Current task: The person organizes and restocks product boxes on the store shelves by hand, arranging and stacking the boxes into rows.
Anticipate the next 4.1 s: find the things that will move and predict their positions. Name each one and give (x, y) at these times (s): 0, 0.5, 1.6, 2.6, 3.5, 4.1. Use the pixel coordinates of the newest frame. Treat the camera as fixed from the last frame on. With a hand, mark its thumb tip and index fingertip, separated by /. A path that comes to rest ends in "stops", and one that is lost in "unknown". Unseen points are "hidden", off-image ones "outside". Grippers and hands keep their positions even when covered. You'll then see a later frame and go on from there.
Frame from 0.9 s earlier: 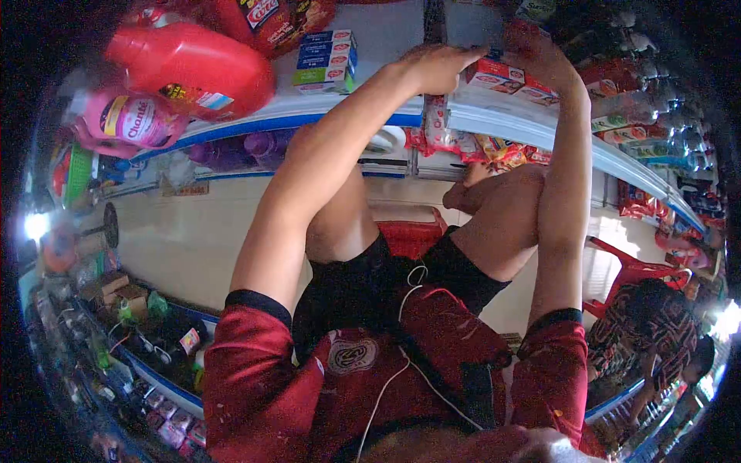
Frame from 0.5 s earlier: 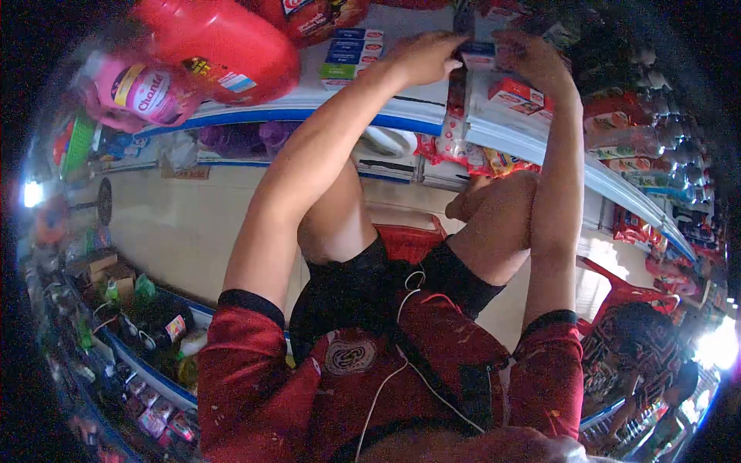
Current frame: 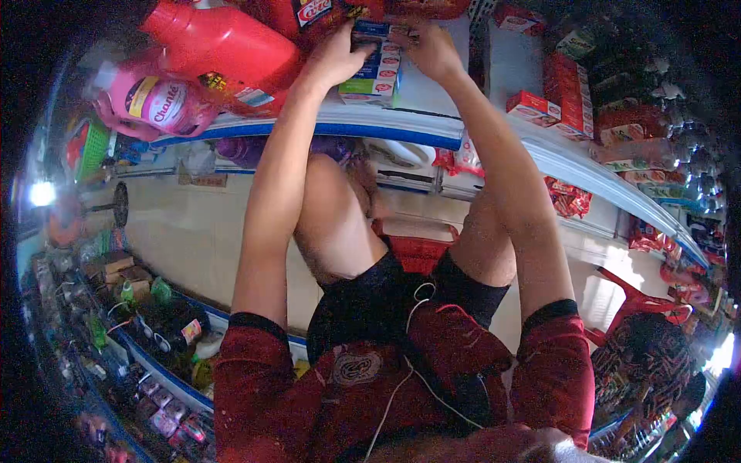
small red and white product box: (534, 109) (534, 109) (534, 109) (534, 109) (464, 87) (433, 95)
left hand: (375, 43)/(364, 18) (377, 52)/(366, 28) (373, 48)/(369, 33) (393, 41)/(381, 11) (449, 93)/(448, 76) (410, 105)/(420, 79)
right hand: (392, 35)/(392, 20) (404, 34)/(401, 23) (406, 51)/(403, 29) (492, 63)/(495, 34) (473, 100)/(473, 73) (441, 112)/(444, 85)

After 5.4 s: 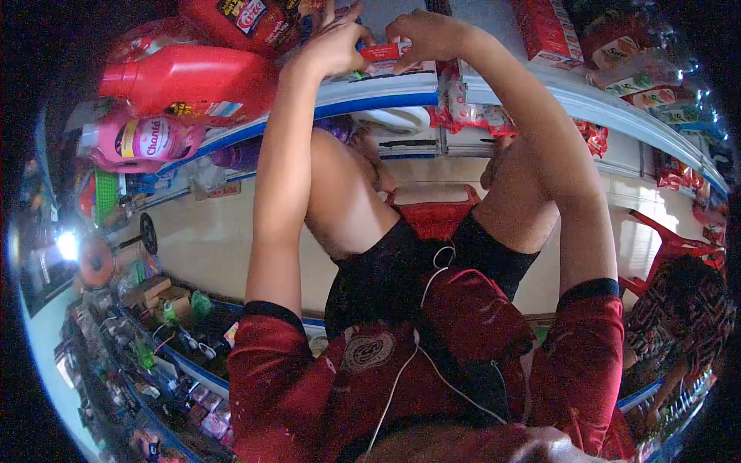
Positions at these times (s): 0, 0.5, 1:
left hand: (366, 66)/(365, 38) (375, 66)/(381, 29) (504, 36)/outside
right hand: (397, 72)/(389, 41) (395, 64)/(391, 40) outside

